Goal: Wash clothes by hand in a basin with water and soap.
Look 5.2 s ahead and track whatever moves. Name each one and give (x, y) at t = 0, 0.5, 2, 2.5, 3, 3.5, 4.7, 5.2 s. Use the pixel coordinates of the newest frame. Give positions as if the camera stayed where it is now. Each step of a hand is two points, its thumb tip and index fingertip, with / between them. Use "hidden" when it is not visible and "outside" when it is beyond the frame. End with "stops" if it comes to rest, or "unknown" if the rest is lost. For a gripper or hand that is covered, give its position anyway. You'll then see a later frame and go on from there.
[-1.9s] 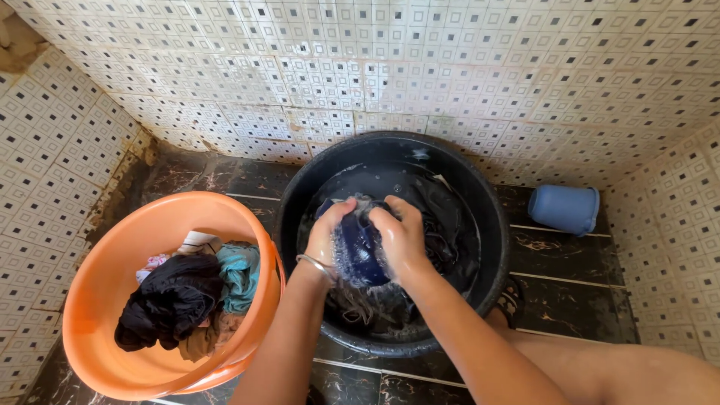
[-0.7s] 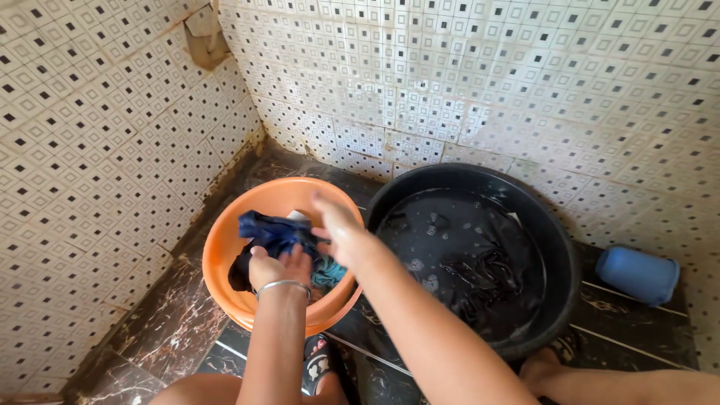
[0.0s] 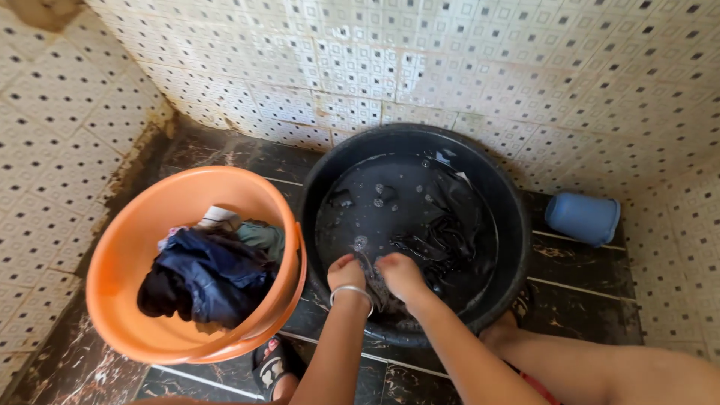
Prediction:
small gray-brown cloth: hidden hidden (397, 281) (390, 286) (410, 252) (402, 281) (433, 243) (427, 222)
left hand: (355, 260)/(350, 252) (363, 300)/(370, 280) (394, 309)/(399, 277) (388, 298)/(379, 288) (388, 251)/(377, 249) (389, 293)/(384, 274) (432, 229)/(436, 219) (446, 213)/(436, 216)
right hand: (376, 263)/(374, 266) (384, 324)/(377, 310) (413, 296)/(406, 276) (406, 279)/(398, 273) (440, 253)/(431, 235) (409, 300)/(405, 295) (462, 225)/(438, 228) (458, 207)/(415, 231)

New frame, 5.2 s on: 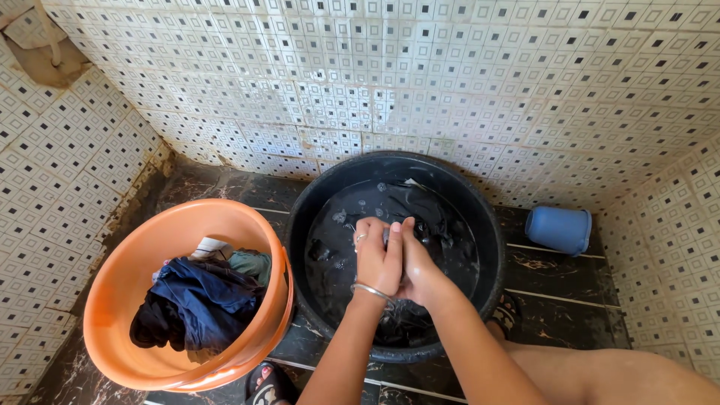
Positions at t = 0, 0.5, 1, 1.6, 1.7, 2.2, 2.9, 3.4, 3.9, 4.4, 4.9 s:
navy blue garment: (205, 299) (205, 299) (205, 299) (203, 278) (223, 273) (253, 263) (248, 277) stops
small gray-brown cloth: (387, 237) (394, 238) (310, 237) (231, 338) (236, 344) stops
light gray cloth: hidden hidden hidden hidden hidden hidden hidden hidden hidden (363, 302) (398, 269)
left hand: (392, 227)/(387, 230) (385, 223)/(394, 230) (292, 217)/(307, 238) (219, 323)/(176, 270) (229, 325)/(189, 272) (250, 308)/(223, 263) (264, 263)/(270, 256) (400, 307)/(400, 302) (356, 308)/(359, 294) (352, 296)/(359, 279) (376, 280)/(369, 264)
right hand: (408, 222)/(377, 245) (401, 217)/(397, 233) (299, 211)/(320, 208) (222, 314)/(194, 282) (234, 306)/(213, 269) (261, 281)/(248, 260) (277, 277)/(274, 261) (414, 301)/(411, 297) (398, 318)/(406, 321) (364, 271)/(359, 270) (424, 265)/(426, 261)

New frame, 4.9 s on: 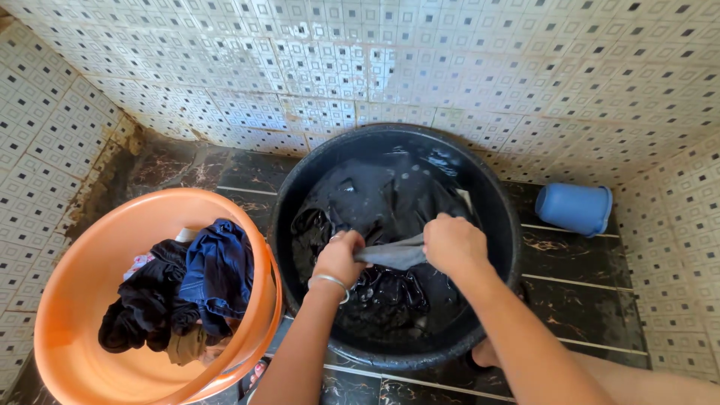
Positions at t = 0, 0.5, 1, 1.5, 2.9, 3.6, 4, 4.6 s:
light gray cloth: (394, 254) (377, 276) (382, 289) (396, 253) (374, 244) (384, 242) (392, 243) (387, 238)
left hand: (368, 265)/(360, 248) (371, 300)/(379, 274) (382, 301)/(378, 284) (389, 259)/(388, 247) (359, 243)/(367, 250) (403, 235)/(368, 233) (414, 241)/(396, 234) (378, 224)/(391, 237)
right hand: (426, 251)/(427, 246) (390, 295)/(386, 285) (390, 275)/(391, 278) (421, 230)/(395, 244) (392, 248)/(389, 241) (412, 231)/(396, 240) (434, 228)/(388, 246) (402, 225)/(397, 233)

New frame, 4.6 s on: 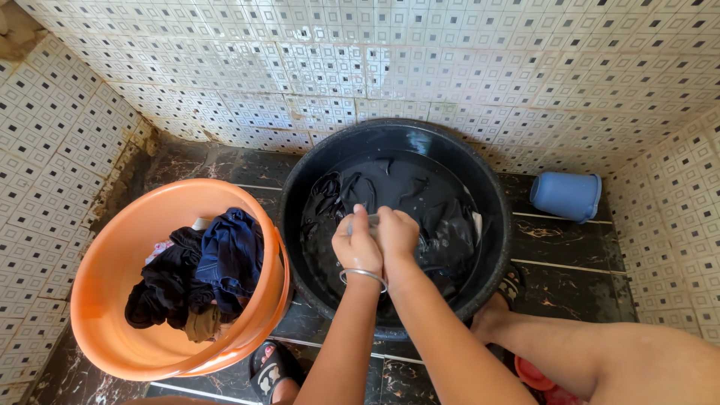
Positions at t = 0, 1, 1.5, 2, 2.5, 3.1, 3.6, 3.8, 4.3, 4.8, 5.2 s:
light gray cloth: (371, 225) (309, 242) (182, 279) stops
black shorts with white pocket lining: (450, 231) (450, 231) (450, 231) (450, 231) (430, 239) (390, 256) (429, 220) (452, 185) (433, 183) (401, 245) (404, 261)
left hand: (357, 208)/(371, 222) (278, 232)/(300, 218) (256, 249)/(262, 236) (388, 254)/(384, 245) (374, 289)/(374, 268) (340, 261)/(342, 242) (418, 296)/(389, 238) (425, 252)/(407, 230) (366, 159)/(349, 146) (376, 278)/(380, 237) (375, 309)/(377, 282)
right hand: (383, 211)/(379, 220) (305, 202)/(321, 219) (262, 247)/(258, 251) (412, 249)/(414, 243) (410, 285)/(411, 266) (395, 242)/(402, 242) (458, 148)/(449, 162) (519, 97)/(503, 111) (516, 130)/(540, 132) (430, 251)/(422, 233) (413, 287)/(412, 295)

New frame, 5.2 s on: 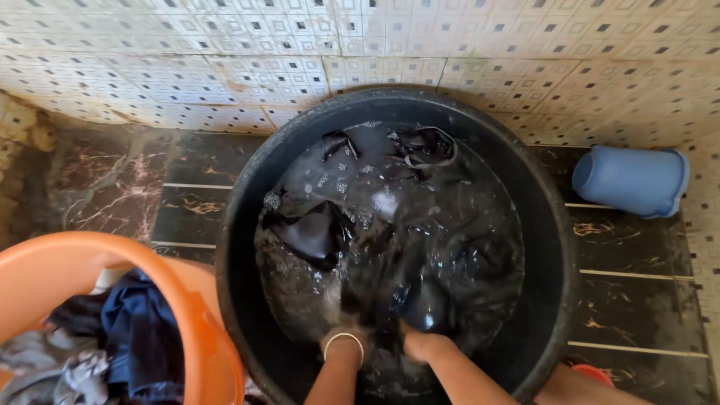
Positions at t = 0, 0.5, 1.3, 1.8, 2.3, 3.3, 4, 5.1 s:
black shorts with white pocket lining: (399, 281) (401, 317) (461, 239) (541, 188) (409, 311) outside (391, 328) (408, 368)
left hand: (366, 361)/(367, 319) (355, 348)/(353, 313) (417, 399)/(332, 264) (426, 286)/(400, 250) (383, 292)/(388, 260) (474, 386)/(497, 297) (378, 244)/(344, 225) (445, 334)/(428, 294)
right hand: (413, 324)/(412, 329) (409, 320)/(403, 303) (500, 253)/(481, 226) outside (482, 389)/(559, 239) outside outside/(444, 319) outside/(367, 351)

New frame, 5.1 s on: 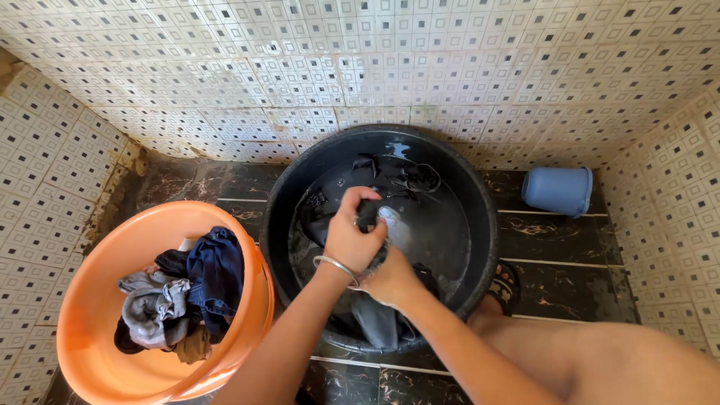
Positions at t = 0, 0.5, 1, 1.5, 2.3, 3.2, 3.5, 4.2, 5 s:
black shorts with white pocket lining: (375, 261) (382, 233) (318, 213) (300, 213) (343, 221) (356, 199) (361, 196) (385, 205) (352, 195)
left hand: (386, 224)/(377, 203) (380, 252)/(350, 208) (347, 236)/(363, 216) (332, 196)/(321, 192) (318, 220)/(345, 214) (381, 228)/(376, 203) (385, 227)/(373, 198) (390, 236)/(379, 204) (361, 199)/(342, 201)
right hand: (344, 283)/(352, 255) (363, 227)/(370, 202) (367, 268)/(344, 215) (323, 247)/(337, 227) (395, 189)/(374, 186) (410, 187)/(365, 199) (404, 198)/(373, 203) (405, 195)/(359, 206) (400, 197)/(378, 196)

